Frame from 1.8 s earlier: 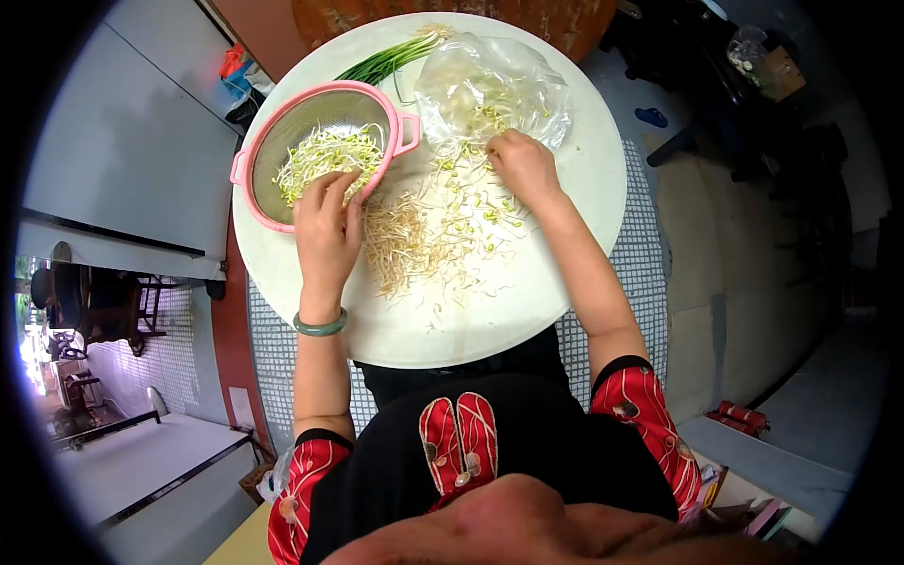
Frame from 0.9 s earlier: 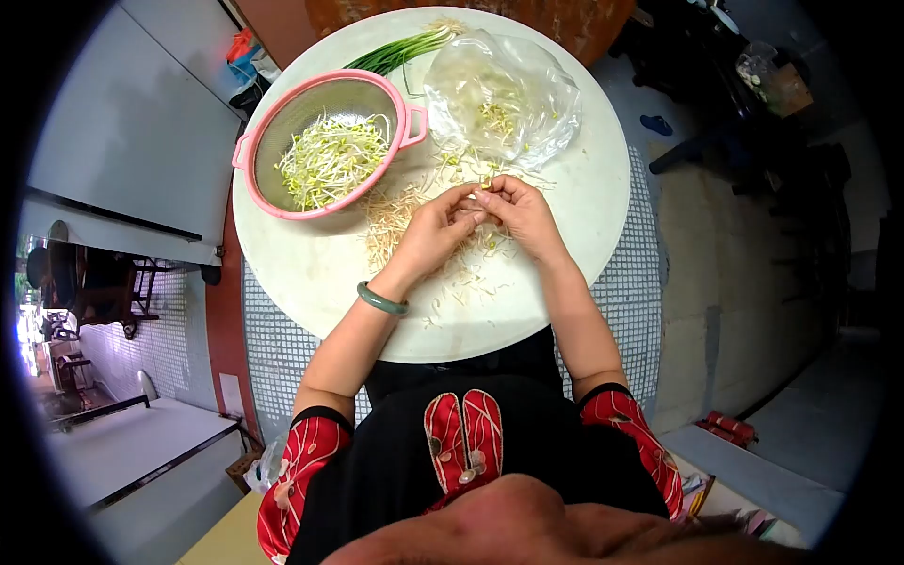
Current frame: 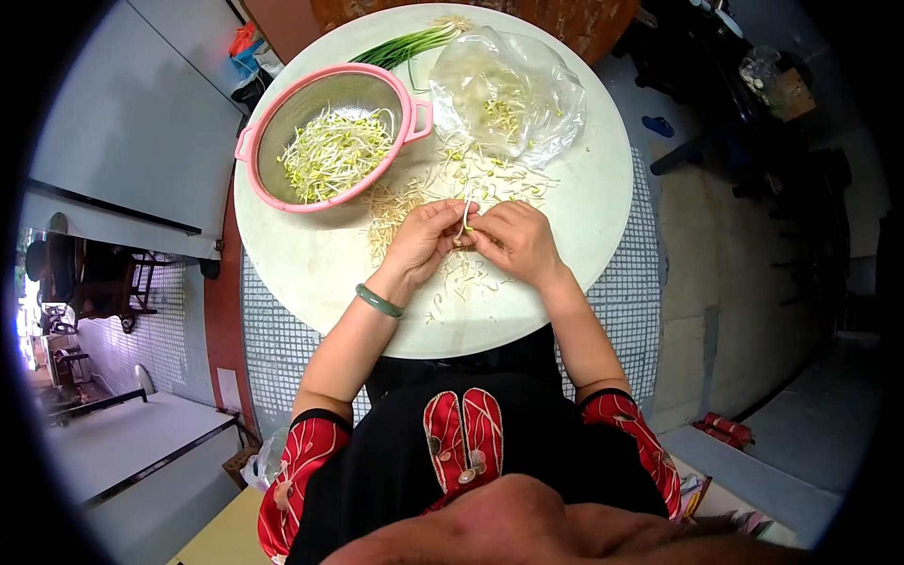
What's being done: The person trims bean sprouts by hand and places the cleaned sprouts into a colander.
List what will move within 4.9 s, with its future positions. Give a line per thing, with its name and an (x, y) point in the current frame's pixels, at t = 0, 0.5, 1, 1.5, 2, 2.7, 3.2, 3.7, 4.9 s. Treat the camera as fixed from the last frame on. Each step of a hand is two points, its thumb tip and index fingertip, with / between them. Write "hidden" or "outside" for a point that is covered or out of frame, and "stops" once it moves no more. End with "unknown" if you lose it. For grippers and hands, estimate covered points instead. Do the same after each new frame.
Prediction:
bean sprout: (466, 216) (471, 239) (477, 231) hidden hidden hidden hidden hidden hidden
bean sprout: hidden hidden hidden hidden (495, 171) (479, 206) (482, 207) (476, 208) (474, 220)
left hand: (460, 205)/(475, 207) (474, 223)/(480, 228) (467, 230)/(470, 227) (351, 159)/(348, 139) (427, 199)/(433, 186) (471, 203)/(472, 205) (476, 211)/(474, 210) (469, 207)/(472, 211) (467, 219)/(467, 218)
right hand: (473, 237)/(476, 227) (492, 210)/(490, 189) (501, 211)/(505, 203) (489, 230)/(492, 226) (498, 174)/(499, 171) (489, 200)/(486, 200) (489, 202)/(486, 204) (480, 223)/(481, 208) (482, 216)/(481, 206)

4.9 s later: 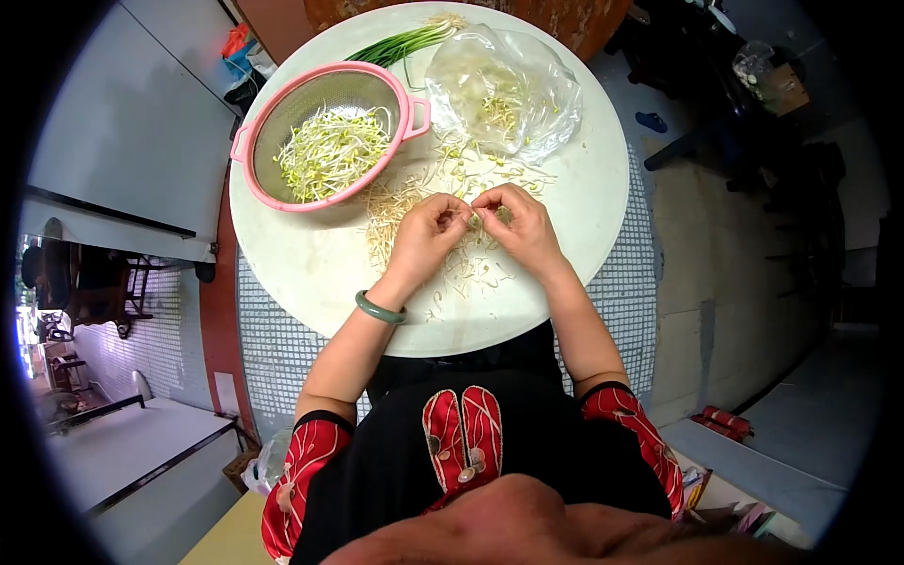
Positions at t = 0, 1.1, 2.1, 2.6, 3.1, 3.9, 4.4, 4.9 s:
bean sprout: hidden (489, 158) (480, 198) (472, 194) (466, 205) hidden hidden hidden
bean sprout: hidden hidden hidden hidden hidden (451, 130) (384, 127) hidden
left hand: (466, 215)/(466, 214) (427, 224)/(430, 213) (468, 205)/(471, 204) (457, 200)/(464, 200) (458, 204)/(463, 208) (454, 213)/(450, 221) (471, 248)/(469, 243) (472, 255)/(468, 251)
right hand: (481, 213)/(481, 203) (499, 164)/(501, 162) (493, 188)/(489, 193) (484, 195)/(488, 191) (489, 182)/(490, 178) (464, 141)/(461, 126) (410, 121)/(403, 123) (441, 169)/(441, 163)

